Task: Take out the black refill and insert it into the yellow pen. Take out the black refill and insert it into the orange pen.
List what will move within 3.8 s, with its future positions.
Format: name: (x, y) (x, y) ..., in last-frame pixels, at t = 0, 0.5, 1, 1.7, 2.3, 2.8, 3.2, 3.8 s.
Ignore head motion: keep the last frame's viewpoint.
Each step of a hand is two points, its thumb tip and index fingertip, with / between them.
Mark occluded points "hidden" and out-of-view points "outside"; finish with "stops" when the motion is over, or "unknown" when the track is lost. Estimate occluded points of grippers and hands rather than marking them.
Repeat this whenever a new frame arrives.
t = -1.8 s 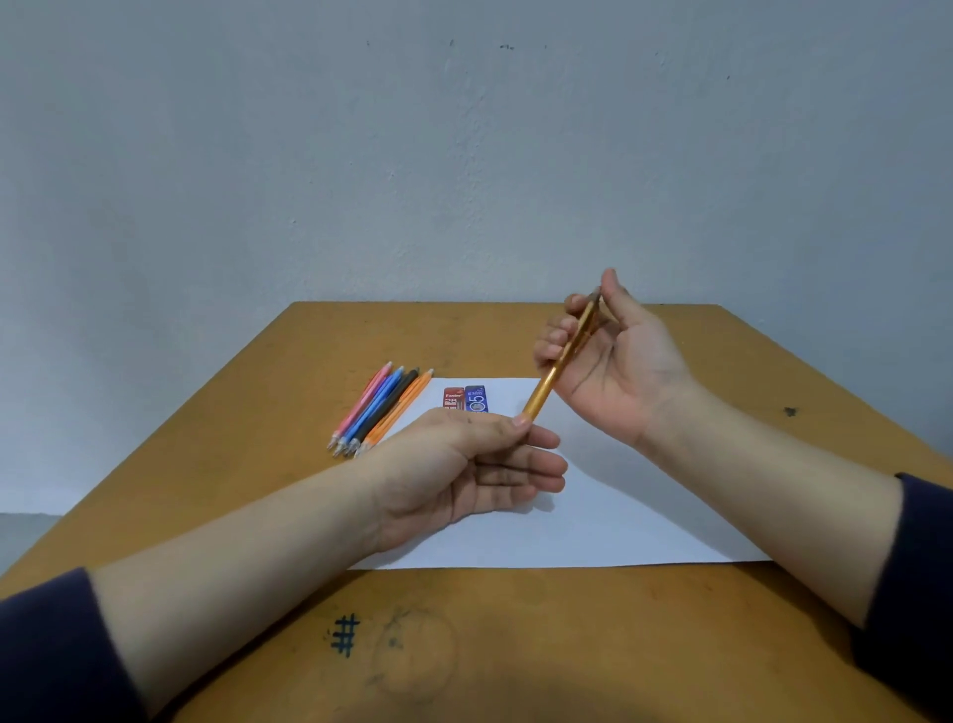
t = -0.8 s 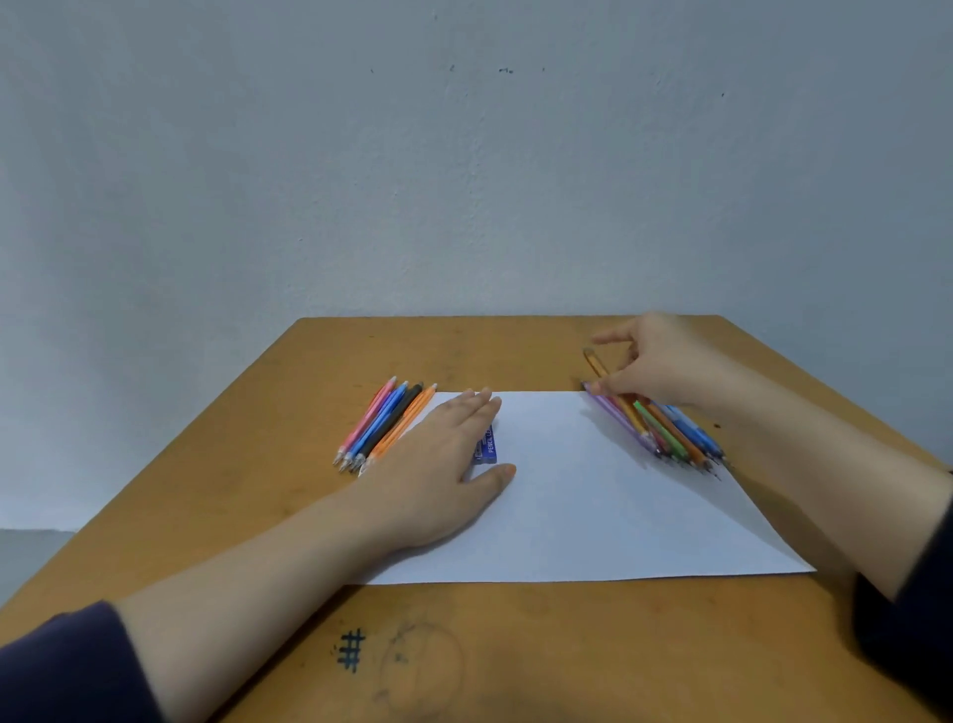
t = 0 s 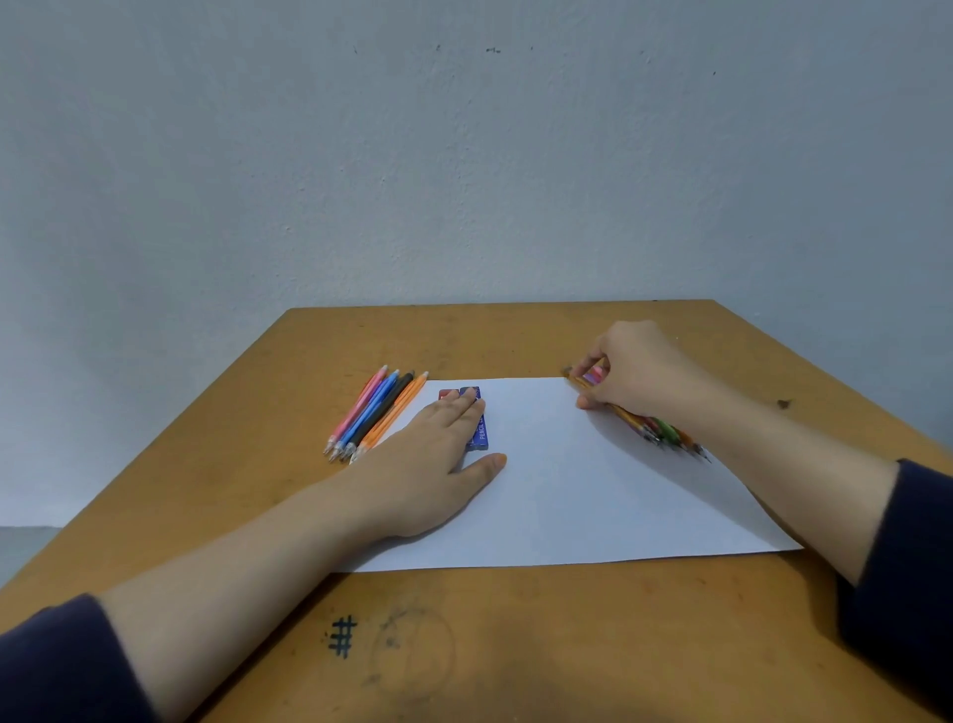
orange mechanical pencil: (390, 414) (402, 406) (413, 398) (447, 369) (463, 386) (462, 386) (450, 381) (440, 381)
clear pencil cap: (426, 374) (430, 374) (434, 375) (496, 343) (520, 372) (524, 370) (533, 360) (512, 416)
left hand: (506, 451)/(490, 387) (445, 393)/(450, 372) (409, 395)/(412, 380) (433, 372)/(442, 347) (460, 391)/(470, 371) (464, 392)/(469, 369) (451, 385)/(454, 365) (441, 382)/(445, 367)
right hand: (575, 399)/(571, 372) (550, 372)/(539, 372) (495, 420)/(485, 392) (506, 398)/(506, 355) (524, 366)/(509, 357) (528, 362)/(517, 355) (547, 355)/(527, 353) (522, 403)/(495, 407)

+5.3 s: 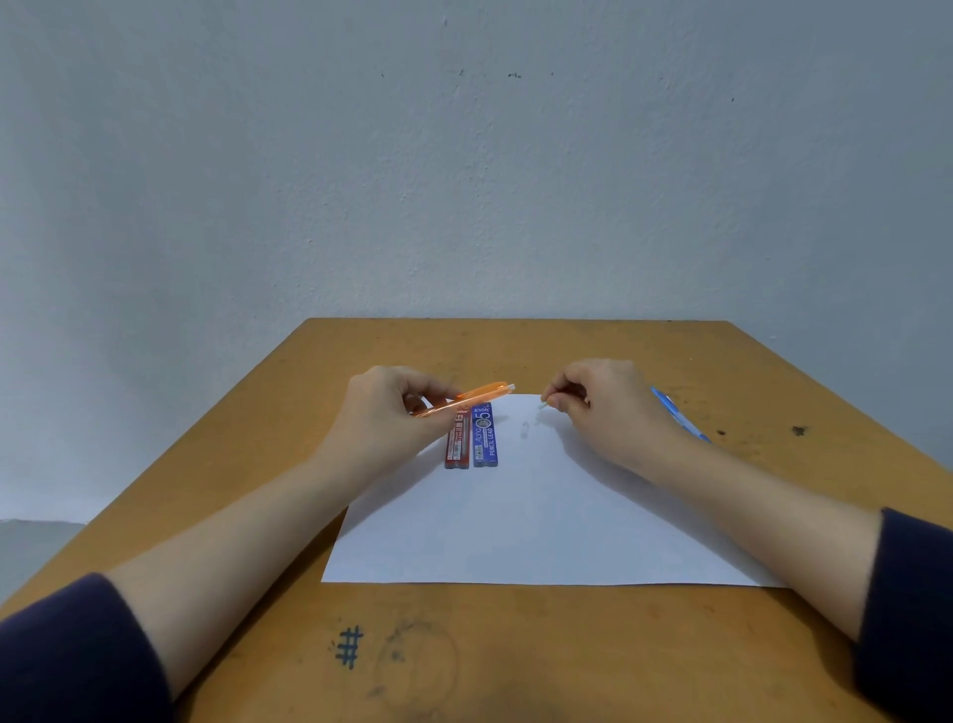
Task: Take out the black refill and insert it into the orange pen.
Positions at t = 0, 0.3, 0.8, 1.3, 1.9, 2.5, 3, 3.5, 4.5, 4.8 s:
orange mechanical pencil: (456, 402) (454, 400) (463, 391) (483, 384) (509, 420) (563, 452) (562, 469) stops
blue pencil lead case: (482, 435) (482, 435) (482, 435) (482, 435) (482, 435) (482, 435) (482, 435) (482, 435) (487, 415) (478, 388)
small white pencil eraser: (543, 402) (537, 437) stops
left hand: (456, 405)/(466, 393) (459, 402)/(464, 390) (465, 401)/(471, 386) (473, 406)/(491, 382) (522, 431)/(520, 410) (507, 459)/(483, 393) (506, 460)/(483, 395) (506, 464)/(477, 393) (513, 482)/(480, 395) (507, 434)/(493, 372)
right hand: (558, 391)/(544, 399) (544, 423)/(534, 427) (546, 392)/(533, 392) (539, 367)/(534, 350) (526, 363)/(537, 335) (547, 396)/(543, 387) (547, 415)/(538, 406) (493, 404)/(489, 370) (472, 419)/(488, 370) (489, 355)/(509, 345)

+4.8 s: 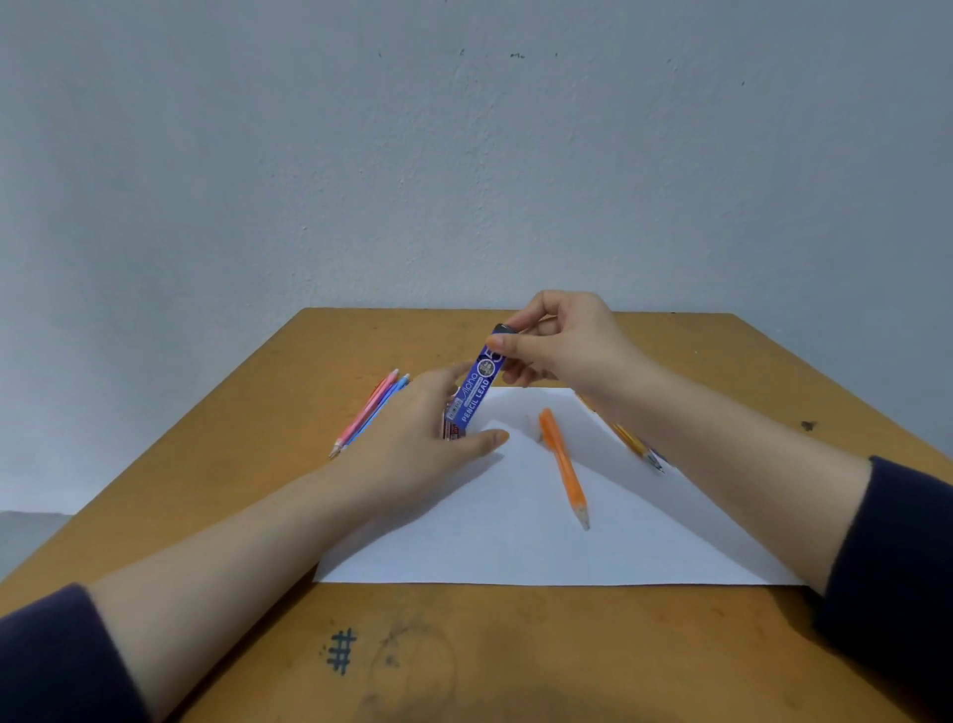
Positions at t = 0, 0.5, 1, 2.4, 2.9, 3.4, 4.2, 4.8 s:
blue pencil lead case: (478, 380) (463, 367) (476, 364) (516, 334) (505, 347) (505, 351) (508, 345) (510, 344)
left hand: (507, 428)/(494, 364) (473, 380)/(480, 331) (478, 377)/(486, 341) (409, 332)/(492, 380) (398, 327)/(494, 383) (399, 334)/(495, 388) (453, 367)/(475, 383) (450, 367)/(459, 371)
right hand: (490, 346)/(510, 336) (482, 338)/(490, 326) (504, 342)/(504, 332) (512, 338)/(492, 300) (529, 331)/(489, 300) (533, 334)/(493, 320) (526, 344)/(494, 318) (527, 347)/(498, 317)

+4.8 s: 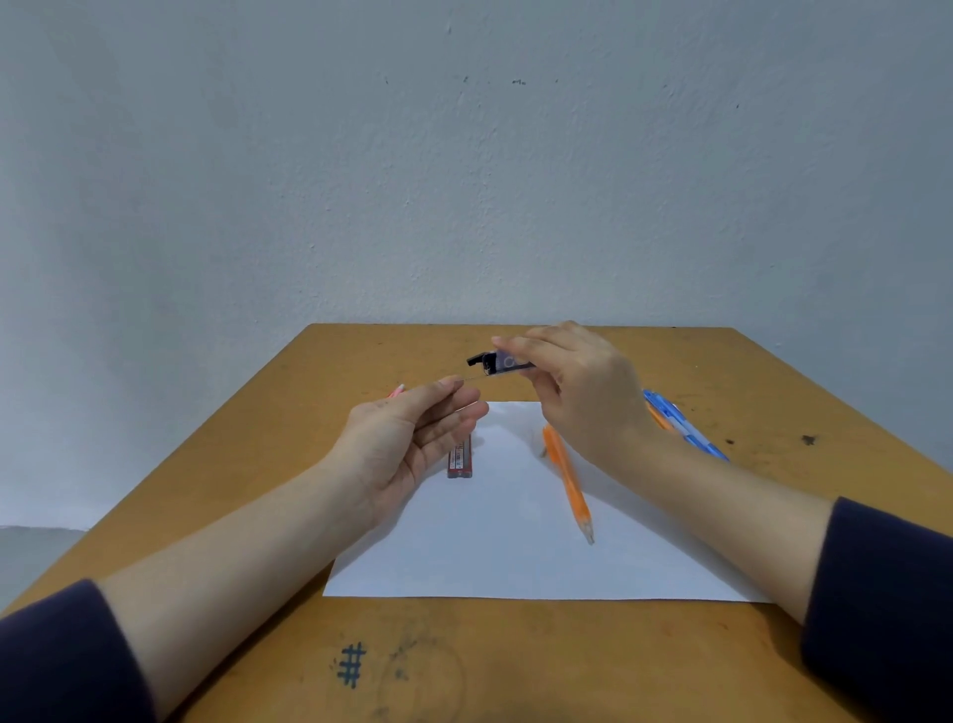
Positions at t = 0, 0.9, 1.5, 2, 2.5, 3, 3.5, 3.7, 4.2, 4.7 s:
blue pencil lead case: (514, 361) (543, 355) (533, 350) (539, 341) (513, 391) (493, 443) (479, 450) stops
thin black pencil lead: (472, 379) (464, 355) hidden hidden hidden hidden hidden hidden hidden hidden
left hand: (456, 383)/(465, 387) (418, 337)/(434, 337) (427, 353)/(436, 351) (447, 378)/(456, 364) (458, 388)/(465, 364) (456, 405)/(460, 376) (449, 401)/(446, 373) (447, 395)/(443, 367) (444, 393)/(443, 371) (443, 396)/(444, 383)
right hand: (531, 363)/(502, 334) (530, 369)/(517, 323) (524, 371)/(514, 292) (527, 361)/(517, 298) (509, 383)/(489, 342) (478, 435)/(471, 401) (472, 436)/(484, 442) (469, 435)/(483, 440) (520, 421)/(508, 384) (546, 455)/(558, 426)

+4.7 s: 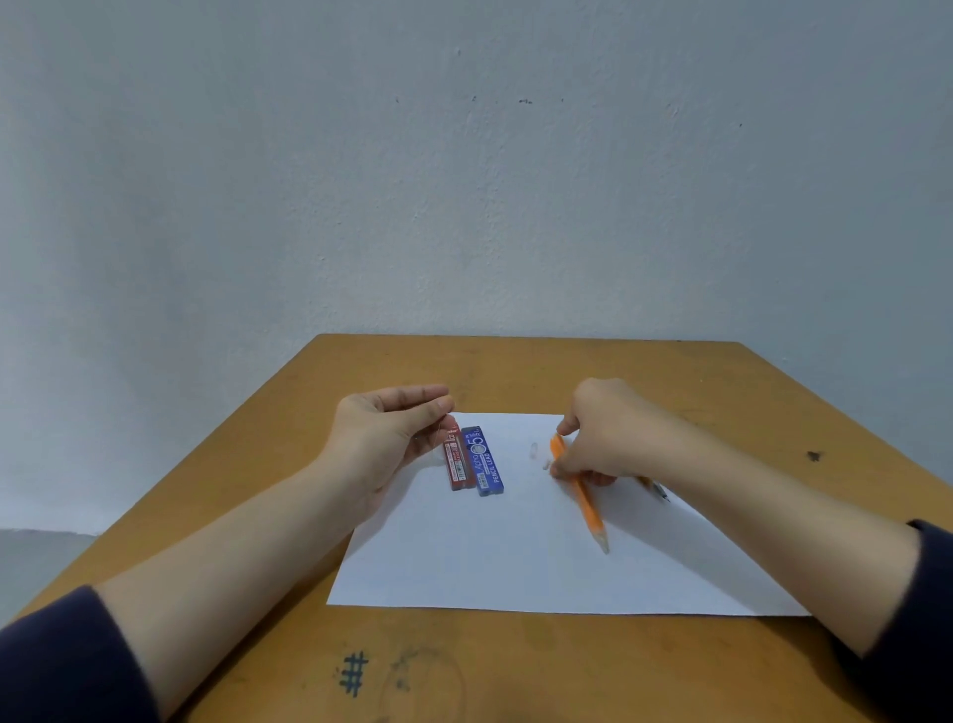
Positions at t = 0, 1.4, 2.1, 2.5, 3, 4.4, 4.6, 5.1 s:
orange mechanical pencil: (581, 493) (516, 389) (514, 398) (510, 399) (529, 403) (502, 403) (494, 402) (488, 439)
thin black pencil lead: hidden (468, 395) (469, 400) (466, 400) (460, 369) hidden hidden hidden
left hand: (448, 407)/(450, 395) (454, 396)/(468, 392) (462, 400)/(466, 393) (466, 400)/(463, 391) (451, 385)/(418, 322) (458, 385)/(471, 359) (468, 388)/(469, 352) (478, 389)/(472, 350)
right hand: (550, 467)/(562, 439) (542, 390)/(518, 377) (538, 398)/(512, 381) (531, 398)/(509, 386) (519, 395)/(499, 373) (503, 402)/(479, 380) (491, 407)/(475, 375) (470, 429)/(496, 356)

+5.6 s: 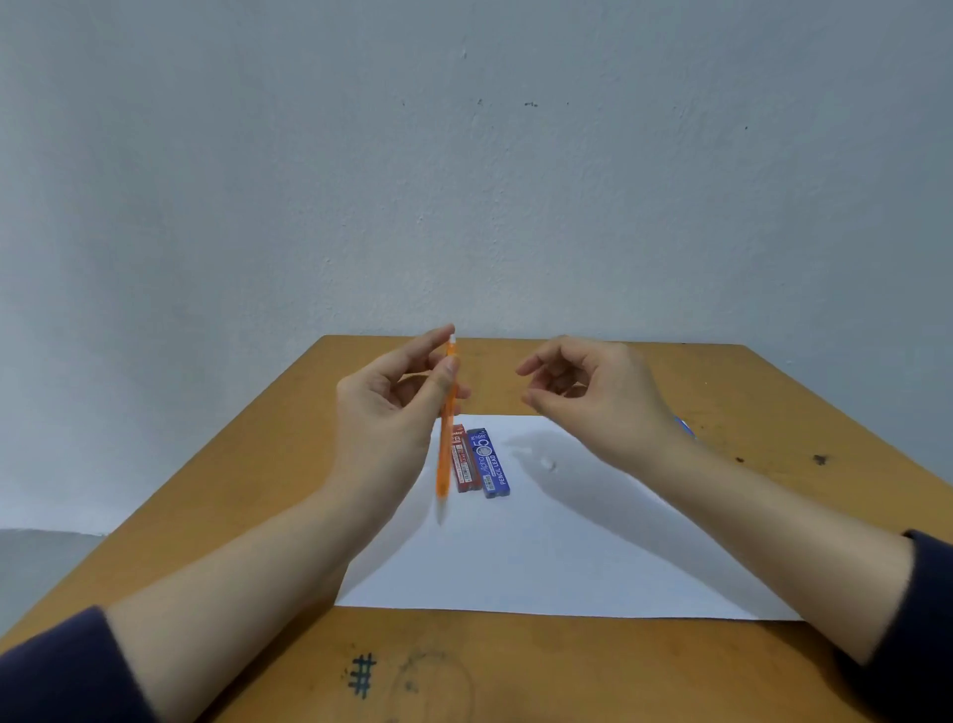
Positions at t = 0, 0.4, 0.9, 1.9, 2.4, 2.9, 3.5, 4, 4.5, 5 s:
orange mechanical pencil: (447, 425) (443, 385) (458, 397) (472, 429) stops
clear pencil cap: (538, 452) (538, 452) (538, 452) (538, 452) (538, 452) (538, 452) (537, 452) (518, 401) (517, 401) (511, 410)
small white pencil eraser: (551, 465) (551, 465) (551, 459) (517, 405) (511, 412) (513, 407) (511, 411) (508, 407) hidden hidden
left hand: (453, 360)/(456, 325) (453, 367)/(461, 343) (475, 385)/(481, 364) (501, 426)/(513, 403) (500, 436)/(504, 418) stops
right hand: (526, 395)/(518, 376) (545, 465)/(546, 450) (551, 457)/(562, 455) (522, 405)/(510, 394) (518, 417)/(506, 406) (543, 414)/(536, 409) (541, 441)/(530, 448) (527, 400)/(523, 391) (525, 398)/(519, 389) (518, 407)/(511, 397)

